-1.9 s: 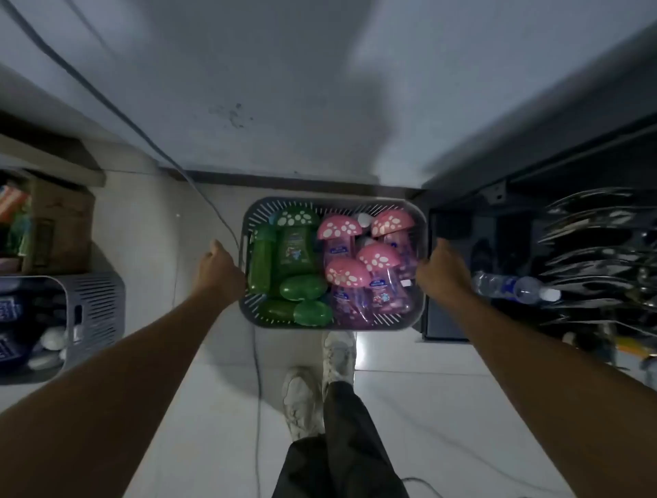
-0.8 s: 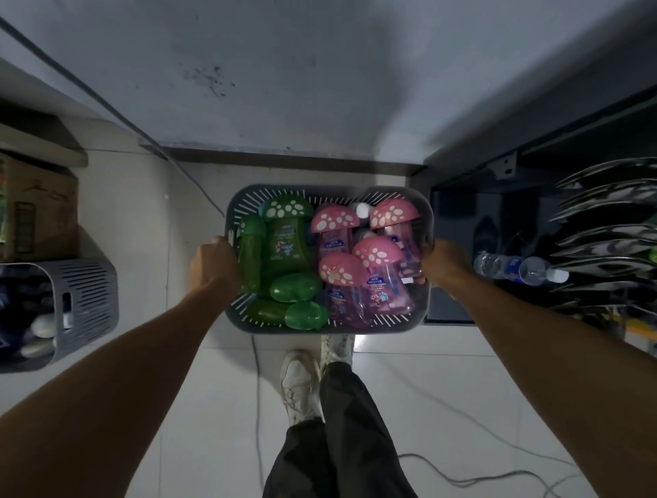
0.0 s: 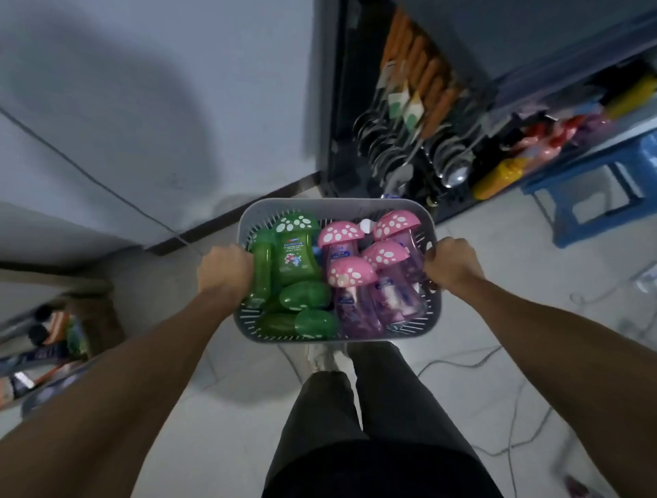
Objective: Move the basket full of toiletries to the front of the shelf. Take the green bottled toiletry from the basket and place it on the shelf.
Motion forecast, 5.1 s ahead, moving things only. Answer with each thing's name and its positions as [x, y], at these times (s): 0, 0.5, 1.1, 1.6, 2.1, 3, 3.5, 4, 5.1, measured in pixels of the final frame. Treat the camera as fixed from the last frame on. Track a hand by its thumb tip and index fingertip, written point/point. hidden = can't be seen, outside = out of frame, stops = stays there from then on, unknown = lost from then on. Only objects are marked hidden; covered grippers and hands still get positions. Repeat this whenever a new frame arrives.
gray plastic basket: [339, 271] [535, 296] outside outside outside outside outside stops
green mushroom-cap bottle: [263, 267] [263, 267] [263, 267] [263, 267] [263, 267] [263, 267] [263, 267] [263, 267] outside
green mushroom-cap bottle: [297, 297] [297, 297] [297, 297] [297, 297] [297, 297] [297, 297] [297, 297] [297, 297] outside
left hand: [240, 254]/[237, 267] [444, 231]/[434, 248] outside/[650, 208] outside outside outside outside outside outside
right hand: [432, 251]/[437, 262] [636, 323]/[641, 338] outside outside outside outside outside outside outside

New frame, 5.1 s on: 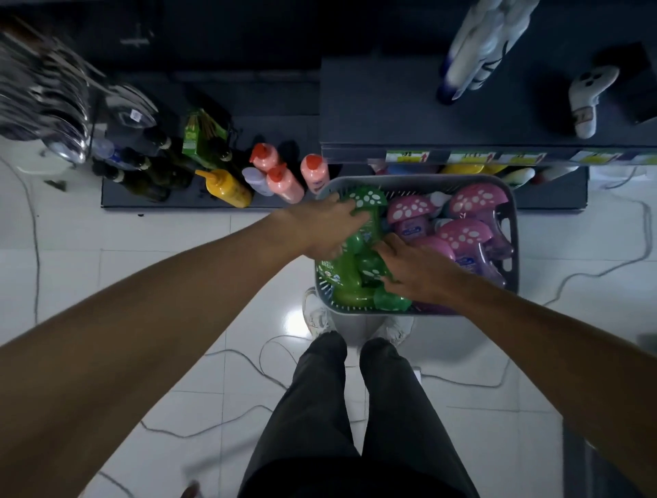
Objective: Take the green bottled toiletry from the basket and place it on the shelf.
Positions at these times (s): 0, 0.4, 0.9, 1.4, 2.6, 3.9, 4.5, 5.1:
green mushroom-cap bottle: [344, 257] [347, 186] outside outside outside outside stops
green mushroom-cap bottle: [370, 267] [400, 215] outside outside outside outside stops
green mushroom-cap bottle: [364, 216] [364, 216] [364, 216] [364, 216] [364, 216] [364, 216] [356, 230] [359, 244]
left hand: [339, 249]/[360, 214] [367, 191]/[375, 132] unknown
right hand: [383, 278]/[377, 246] [431, 238]/[414, 179] unknown

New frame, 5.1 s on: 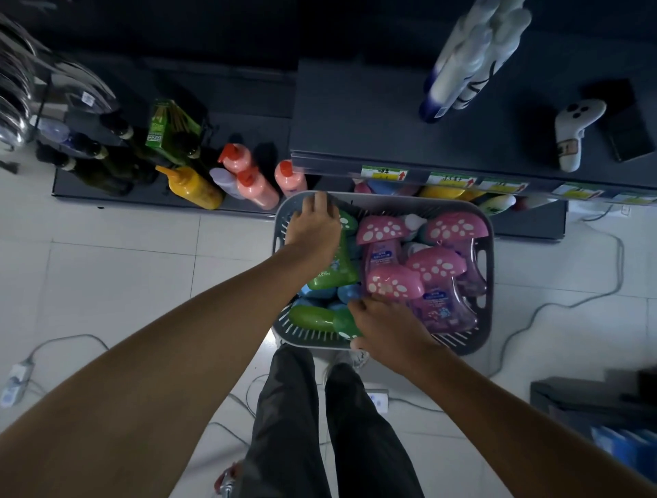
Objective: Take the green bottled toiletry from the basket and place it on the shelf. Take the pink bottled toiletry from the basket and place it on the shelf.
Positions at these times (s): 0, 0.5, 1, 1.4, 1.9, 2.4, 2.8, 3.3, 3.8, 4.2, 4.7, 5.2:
green mushroom-cap bottle: [335, 257] [332, 258] [330, 237] [384, 137] hidden hidden hidden hidden hidden hidden hidden hidden
green mushroom-cap bottle: [327, 320] [322, 314] [335, 306] [407, 301] hidden hidden hidden hidden hidden hidden outside outside
left hand: [317, 242]/[322, 203] [341, 253]/[326, 219] [345, 227]/[343, 183] [391, 128]/[428, 8] unknown
right hand: [352, 341]/[352, 305] [333, 327]/[333, 293] [334, 312]/[325, 264] [381, 284]/[370, 199] unknown

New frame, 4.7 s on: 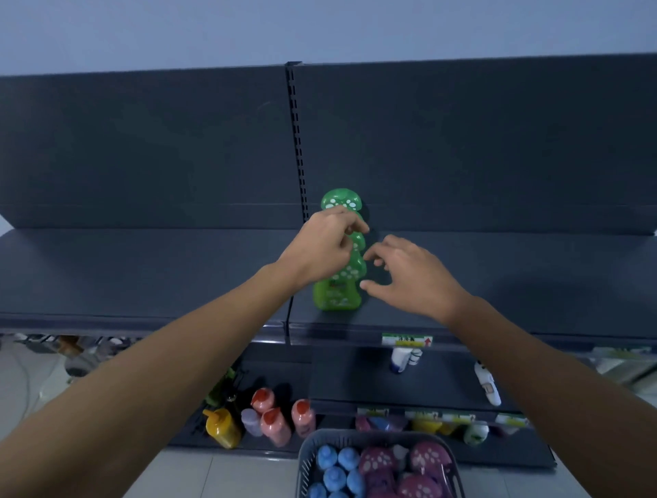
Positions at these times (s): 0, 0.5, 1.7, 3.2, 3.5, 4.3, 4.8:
pink mushroom-cap bottle: outside outside outside [412, 325] [399, 264] [387, 211] [387, 205]
pink mushroom-cap bottle: [419, 488] [419, 488] outside [454, 369] [426, 310] [394, 235] [387, 227]
left hand: [338, 238]/[363, 231] [382, 390]/[393, 376] outside [414, 309]/[408, 273] [406, 255]/[398, 227] [394, 210]/[395, 199] [392, 204]/[396, 186]
right hand: [361, 281]/[366, 259] [425, 411]/[425, 391] outside/[407, 480] [446, 362]/[444, 332] [421, 303]/[417, 274] [398, 234]/[394, 212] [392, 228]/[388, 205]

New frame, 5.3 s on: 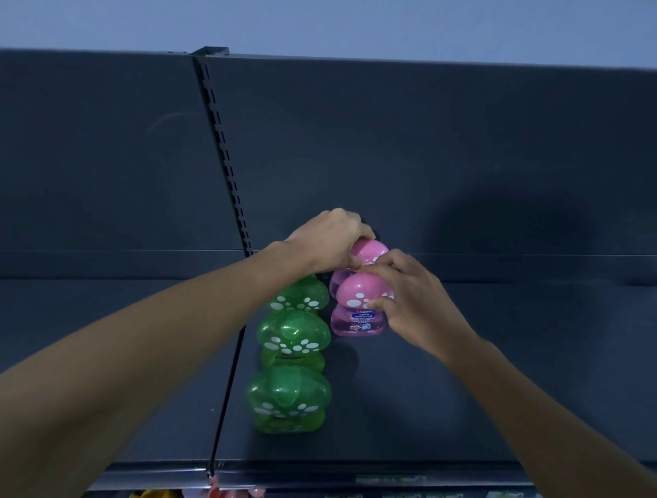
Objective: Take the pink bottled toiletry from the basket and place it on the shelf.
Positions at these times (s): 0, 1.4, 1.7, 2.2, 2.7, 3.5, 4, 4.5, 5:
pink mushroom-cap bottle: [360, 304] [369, 290] stops
pink mushroom-cap bottle: outside outside outside outside outside outside outside outside [398, 399]
pink mushroom-cap bottle: outside outside outside outside outside outside outside outside [437, 437]
left hand: [367, 264]/[373, 237] outside outside outside outside outside outside outside [431, 409]/[417, 341]
right hand: [367, 301]/[361, 266] outside outside outside outside outside outside outside outside/[476, 467]

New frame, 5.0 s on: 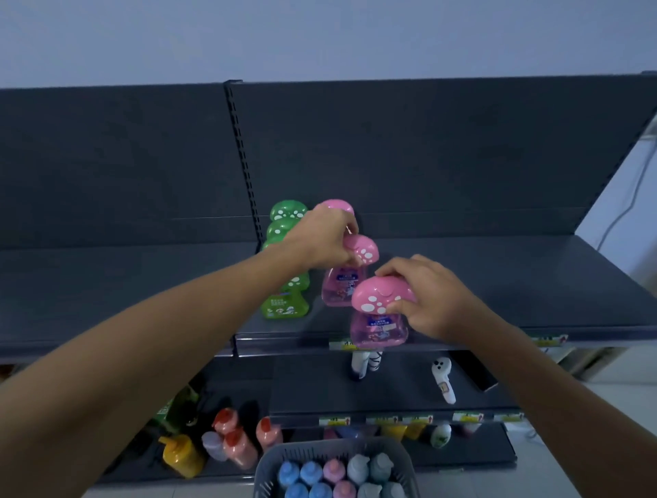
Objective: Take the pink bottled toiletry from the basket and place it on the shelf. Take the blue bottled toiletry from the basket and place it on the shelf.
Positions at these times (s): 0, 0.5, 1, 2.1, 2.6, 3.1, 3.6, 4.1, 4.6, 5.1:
pink mushroom-cap bottle: [347, 271] [338, 254] [339, 253] [339, 253] [340, 251] [335, 250] stops
pink mushroom-cap bottle: [381, 311] [350, 285] [340, 285] stops
blue pump bottle: outside outside outside outside outside outside outside outside outside [304, 475]
blue pump bottle: outside outside outside outside outside outside outside outside outside [338, 470]
left hand: [360, 262]/[354, 231] [346, 251]/[345, 227] [343, 250]/[341, 231] [324, 249]/[333, 228] [313, 249]/[324, 237] [318, 373]/[322, 357] outside/[298, 485] outside outside [296, 453]/[305, 438]
right hand: [386, 306]/[378, 276] [351, 279]/[347, 251] [345, 277]/[341, 253] [345, 278]/[342, 246] [364, 283]/[360, 252] [375, 369]/[367, 344] [351, 484]/[346, 461] outside outside [349, 466]/[349, 458]

